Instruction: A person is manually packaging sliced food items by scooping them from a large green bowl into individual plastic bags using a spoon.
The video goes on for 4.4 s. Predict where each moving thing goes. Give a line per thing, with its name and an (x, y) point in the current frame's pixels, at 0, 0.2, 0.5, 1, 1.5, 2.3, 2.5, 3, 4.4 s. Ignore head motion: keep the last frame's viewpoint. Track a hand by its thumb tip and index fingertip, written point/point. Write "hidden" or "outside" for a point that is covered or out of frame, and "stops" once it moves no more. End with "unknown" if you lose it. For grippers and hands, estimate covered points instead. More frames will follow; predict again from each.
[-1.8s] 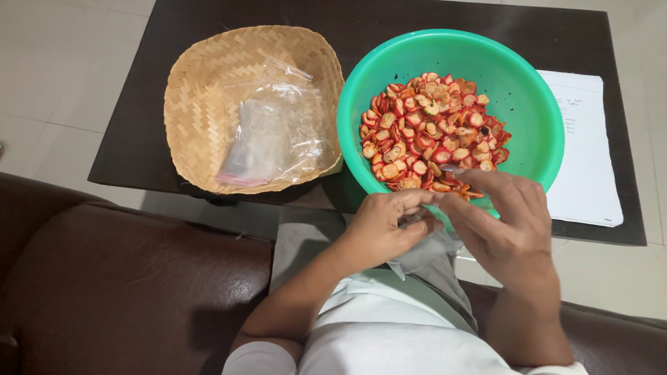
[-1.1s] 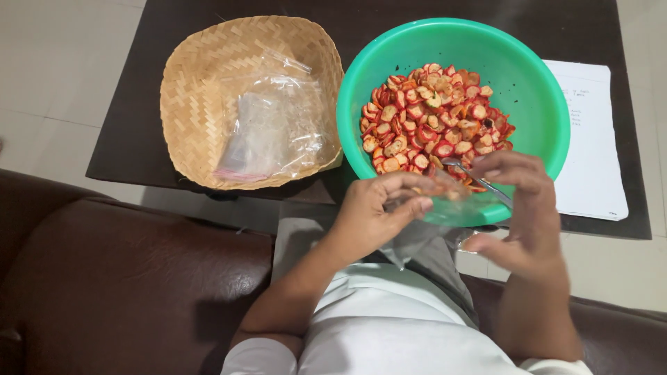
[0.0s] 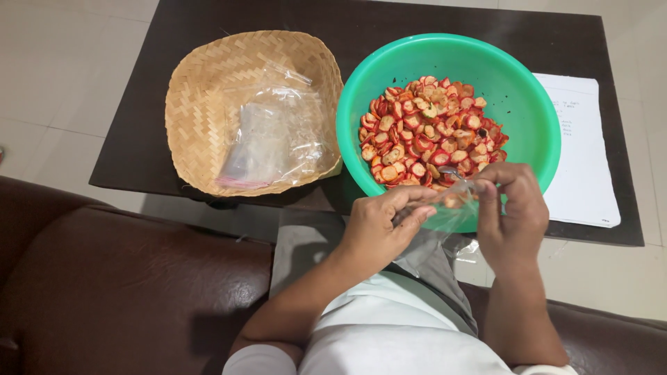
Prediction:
clear plastic bag: (442, 211) (439, 210) (439, 212) (445, 195) (443, 179) (451, 186) (448, 152) (448, 102) (471, 125)
left hand: (433, 207)/(438, 191) (428, 203)/(434, 186) (426, 206)/(429, 192) (406, 222)/(413, 188) (384, 178)/(388, 163) (387, 184)/(392, 172) (381, 169)/(380, 160) (390, 157)/(384, 142) (370, 159)/(383, 154)
right hand: (485, 179)/(481, 181) (444, 213)/(478, 171) (484, 184)/(481, 184) (520, 174)/(511, 182) (510, 173)/(532, 154) (541, 165)/(534, 171) (573, 164)/(565, 158) (418, 202)/(419, 186) (413, 197)/(411, 199)

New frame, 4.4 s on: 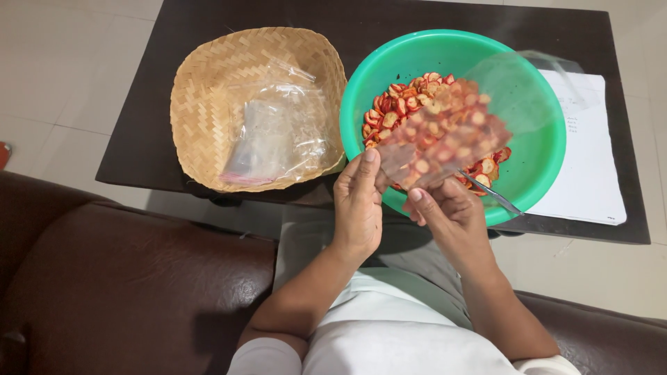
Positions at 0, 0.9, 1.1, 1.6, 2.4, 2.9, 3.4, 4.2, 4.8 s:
clear plastic bag: (474, 120) (459, 172) (453, 189) (428, 148) (390, 138) (424, 142) (416, 173) (393, 131) (379, 118)
metal spoon: (486, 190) (486, 190) (486, 190) (486, 190) (486, 190) (486, 190) (486, 190) (478, 177) (496, 83)
left hand: (373, 154)/(386, 149) (362, 151)/(379, 150) (377, 161)/(393, 162) (326, 166)/(375, 118) (403, 155)/(406, 140) (446, 194)/(453, 177) (426, 163)/(419, 132) (350, 91)/(369, 100) (333, 84)/(349, 89)
right hand: (416, 192)/(413, 194) (534, 201)/(560, 193) (502, 188)/(578, 129) (493, 165)/(513, 155) (424, 232)/(431, 199) (403, 242)/(416, 171) (396, 261)/(402, 188) (479, 187)/(492, 171) (541, 95)/(520, 95)

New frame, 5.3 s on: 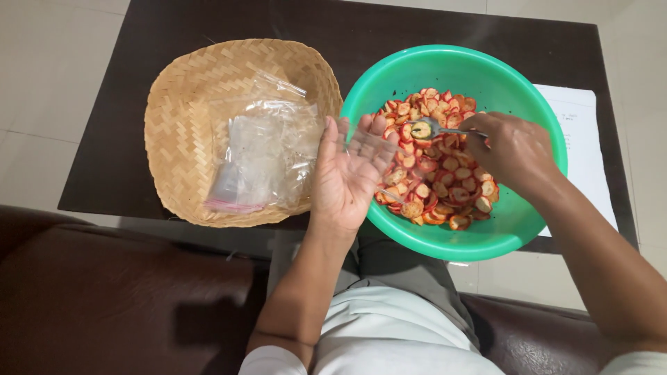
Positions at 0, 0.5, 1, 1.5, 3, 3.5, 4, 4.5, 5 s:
clear plastic bag: (377, 158) (376, 159) (374, 160) (375, 159) (434, 168) (446, 157) (446, 156) (445, 154) (410, 132)
metal spoon: (456, 131) (451, 131) (449, 137) (493, 148) (497, 133) (508, 139) (517, 130) (510, 133) (547, 125)
yellowish slice with dark fleck: (420, 130) (417, 130) (417, 137) (454, 153) (448, 146) (423, 197) (411, 210) (410, 208) (379, 189)
left hand: (328, 122)/(343, 123) (326, 122)/(344, 123) (323, 124)/(340, 125) (320, 125)/(342, 123) (393, 175)/(411, 156) (390, 170)/(407, 144) (388, 165)/(404, 148) (386, 165)/(405, 143) (354, 154)/(367, 134)
right hand: (476, 136)/(462, 131) (463, 138)/(461, 131) (475, 143)/(462, 138) (527, 148)/(509, 144) (530, 128)/(514, 123) (550, 130)/(531, 131) (569, 125)/(555, 124) (567, 129)/(553, 125) (581, 125)/(568, 123)

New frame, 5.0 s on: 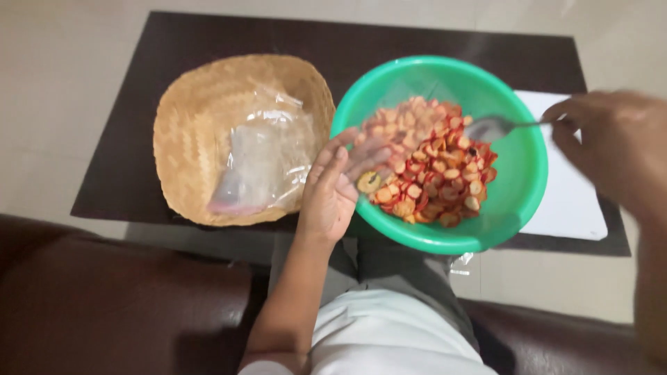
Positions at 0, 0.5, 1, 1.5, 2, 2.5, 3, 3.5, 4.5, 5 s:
clear plastic bag: (396, 130) (401, 132) (396, 131) (395, 131) (394, 130) (395, 129) (389, 128) (417, 142) (417, 141) (408, 134)
metal spoon: (525, 124) (458, 153) (475, 146) (471, 148) (462, 149) (453, 158) (499, 139) (537, 102) (482, 114) (506, 99)
yellowish slice with dark fleck: (368, 182) (371, 182) (367, 182) (367, 181) (366, 181) (367, 181) (359, 178) (377, 193) (377, 199) (372, 192)
oblong red-edged slice: hidden hidden hidden hidden (414, 159) (411, 166) (452, 143) (474, 116) (390, 185) (387, 178)
left hand: (345, 152)/(356, 134) (347, 152)/(360, 138) (343, 151)/(356, 137) (343, 150)/(355, 137) (341, 150)/(354, 136) (341, 149)/(354, 136) (337, 149)/(348, 135) (361, 157)/(375, 146) (364, 164)/(381, 142) (361, 158)/(374, 144)
right hand: (557, 123)/(545, 121) (481, 150)/(470, 152) (499, 145)/(492, 144) (493, 148)/(489, 146) (483, 146)/(476, 148) (472, 154)/(463, 157) (527, 137)/(518, 137) (574, 95)/(556, 97) (510, 103)/(501, 104) (544, 96)/(532, 87)

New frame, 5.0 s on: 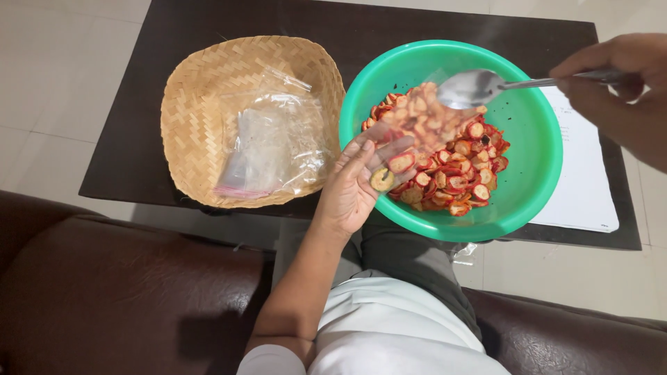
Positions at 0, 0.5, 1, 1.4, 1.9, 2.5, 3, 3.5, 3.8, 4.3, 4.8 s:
clear plastic bag: (422, 120) (393, 108) (388, 107) (389, 107) (390, 106) (394, 108) (399, 108) (397, 107) (399, 109) (418, 125) (422, 128)
metal spoon: (526, 84) (537, 103) (511, 111) (491, 116) (469, 147) (460, 166) (461, 168) (461, 168) (492, 149) (529, 87) (496, 96)
yellowish slice with dark fleck: (382, 179) (360, 172) (355, 173) (355, 171) (355, 171) (358, 173) (360, 173) (358, 172) (358, 173) (375, 184) (377, 187)
oblong red-edged slice: (401, 162) (378, 154) (369, 154) (369, 152) (369, 151) (373, 154) (377, 153) (373, 153) (374, 154) (395, 169) (396, 170)
round red-edged slice: hidden hidden hidden hidden hidden (418, 183) (419, 183) (424, 177) (452, 157) (469, 92) (404, 148)
left hand: (372, 144)/(386, 130) (365, 147)/(357, 122) (359, 146)/(350, 124) (359, 144)/(352, 122) (360, 144)/(351, 122) (363, 146)/(355, 123) (366, 147)/(360, 125) (364, 147)/(357, 123) (369, 146)/(362, 125) (389, 159)/(386, 133) (390, 160)/(388, 134)
right hand: (567, 81)/(555, 72) (564, 102)/(557, 94) (490, 110)/(486, 120) (518, 111)/(506, 111) (493, 146)/(485, 145) (478, 163)/(470, 163) (480, 167)/(472, 166) (485, 164)/(474, 166) (524, 143)/(513, 142) (569, 87)/(558, 74) (540, 88)/(528, 88)

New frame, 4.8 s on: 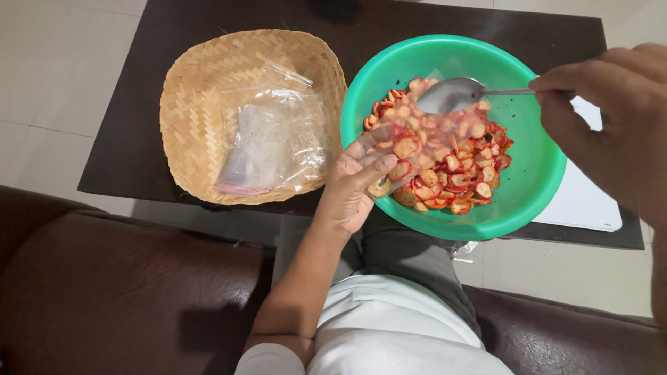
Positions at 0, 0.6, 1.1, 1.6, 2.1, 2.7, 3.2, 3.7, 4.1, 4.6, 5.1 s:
clear plastic bag: (425, 125) (397, 105) (396, 109) (401, 111) (351, 97) (400, 107) (407, 111) stops
metal spoon: (502, 93) (526, 123) (527, 92) (539, 79) (465, 145) (483, 136) (480, 137) (469, 138) (476, 139) (469, 143) (514, 138)
yellowish slice with dark fleck: (379, 185) (358, 173) (359, 174) (361, 174) (342, 164) (361, 175) (364, 178) (363, 179) (362, 178) (365, 180) (369, 180)
oblong red-edged slice: (400, 170) (371, 155) (373, 155) (375, 158) (354, 144) (375, 157) (379, 162) (379, 163) (379, 162) (381, 163) (386, 163)
round red-edged slice: (406, 146) (371, 131) (372, 131) (375, 135) (349, 121) (376, 136) (380, 140) (380, 143) (380, 141) (382, 143) (386, 144)
small red-edged slice: hidden hidden hidden hidden hidden hidden hidden hidden hidden (429, 146) (462, 140)
left hand: (392, 158)/(390, 131) (362, 142)/(355, 119) (362, 142)/(355, 120) (364, 143)/(357, 123) (342, 133)/(324, 111) (365, 143)/(357, 117) (368, 147)/(363, 124) (367, 148)/(363, 126) (367, 146)/(363, 124) (369, 148)/(366, 125) (378, 151)/(368, 127)
right hand: (548, 85)/(536, 85) (562, 125)/(553, 116) (552, 114)/(547, 107) (567, 97)/(556, 94) (488, 146)/(478, 151) (511, 135)/(501, 136) (513, 137)/(511, 156) (491, 133)/(481, 137) (502, 140)/(493, 137) (491, 141)/(483, 139) (547, 135)/(535, 135)

